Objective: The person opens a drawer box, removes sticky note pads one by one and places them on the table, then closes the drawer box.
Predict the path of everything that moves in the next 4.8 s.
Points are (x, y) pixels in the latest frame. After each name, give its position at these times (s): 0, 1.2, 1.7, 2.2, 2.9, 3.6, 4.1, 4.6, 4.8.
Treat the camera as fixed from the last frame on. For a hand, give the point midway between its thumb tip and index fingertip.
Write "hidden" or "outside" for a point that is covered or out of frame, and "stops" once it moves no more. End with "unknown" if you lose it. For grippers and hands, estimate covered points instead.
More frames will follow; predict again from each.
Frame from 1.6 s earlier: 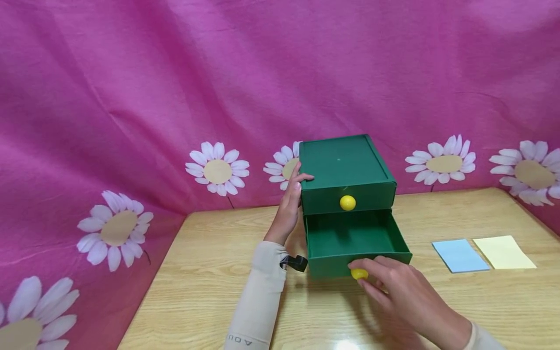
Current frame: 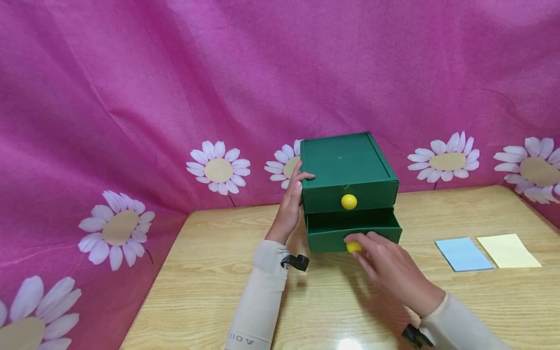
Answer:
green drawer with yellow knob: (350, 232) (345, 226) (343, 225) (343, 223) (343, 222) (345, 222) stops
right hand: (349, 247) (346, 233) (345, 231) (345, 228) (344, 226) (344, 226) (348, 225) (352, 232) (350, 235)

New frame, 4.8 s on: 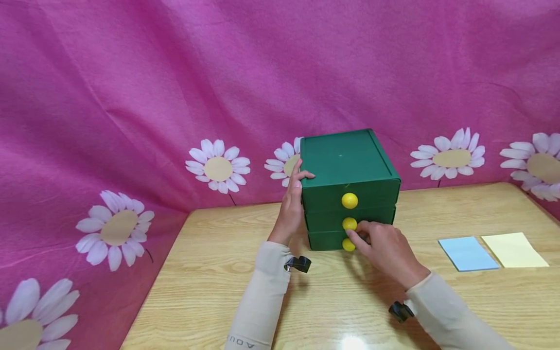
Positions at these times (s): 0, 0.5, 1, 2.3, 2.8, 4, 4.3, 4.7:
green drawer with yellow knob: (347, 240) (346, 240) (346, 240) (346, 243) (348, 245) (351, 253) (351, 254) (352, 257)
right hand: (351, 234) (350, 239) (347, 242) (347, 247) (349, 251) (352, 268) (352, 272) (353, 277)

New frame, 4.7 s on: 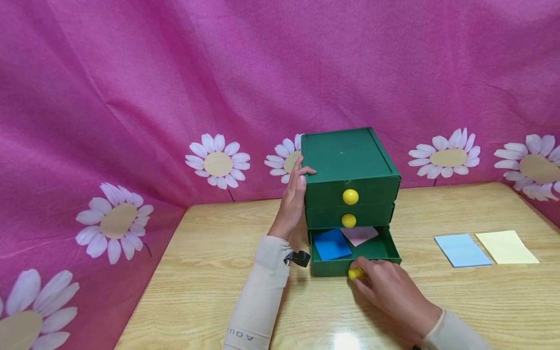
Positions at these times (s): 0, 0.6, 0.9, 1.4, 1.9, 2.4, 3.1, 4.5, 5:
green drawer with yellow knob: (352, 253) (353, 256) (354, 258) (355, 263) (357, 266) stops
pink sticky note pad: (360, 235) (360, 235) (360, 235) (360, 235) (360, 235) (360, 235) (360, 235) (358, 250) (356, 251)
right hand: (352, 272) (353, 282) (353, 286) (357, 298) (358, 305) (359, 309) (367, 273) (363, 263) (361, 257)

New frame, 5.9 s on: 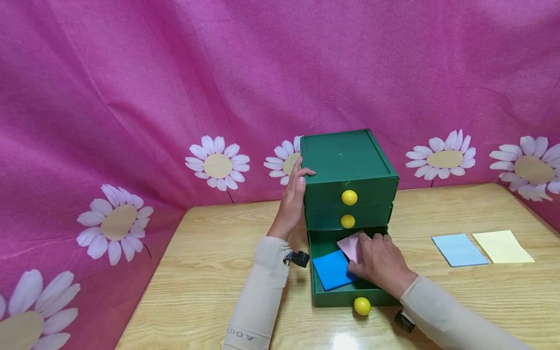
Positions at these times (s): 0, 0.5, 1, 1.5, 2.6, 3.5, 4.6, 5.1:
pink sticky note pad: (352, 248) (351, 247) (355, 247) (368, 250) (420, 254) (459, 262) (475, 273) (478, 276)
right hand: (356, 249) (355, 248) (361, 253) (372, 256) (417, 257) (453, 265) (471, 277) (474, 281)

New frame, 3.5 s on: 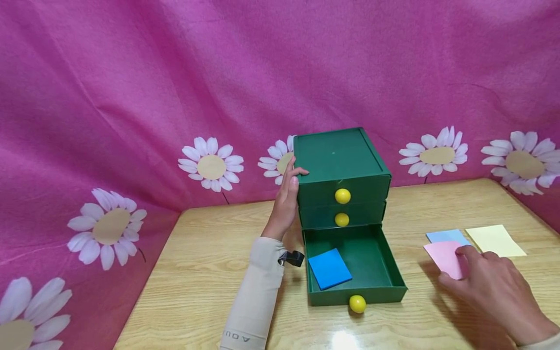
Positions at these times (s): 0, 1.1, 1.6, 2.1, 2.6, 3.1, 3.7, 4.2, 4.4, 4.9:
pink sticky note pad: (447, 259) (463, 268) (465, 272) (467, 273) (467, 273) (472, 279) stops
right hand: (446, 260) (464, 272) (467, 276) (468, 279) (469, 283) (471, 282) (454, 263) (430, 254) (419, 252) (393, 254)

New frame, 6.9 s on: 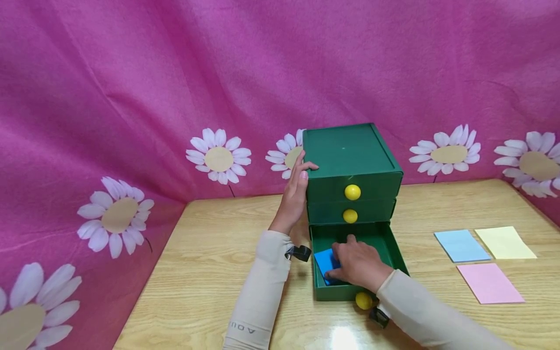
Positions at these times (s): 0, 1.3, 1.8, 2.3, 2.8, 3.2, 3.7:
bright blue sticky note pad: (328, 264) (332, 256) (332, 255) (336, 254) (340, 253) (343, 251) (354, 247)
right hand: (332, 262) (338, 256) (339, 255) (342, 257) (346, 253) (348, 253) (358, 251)

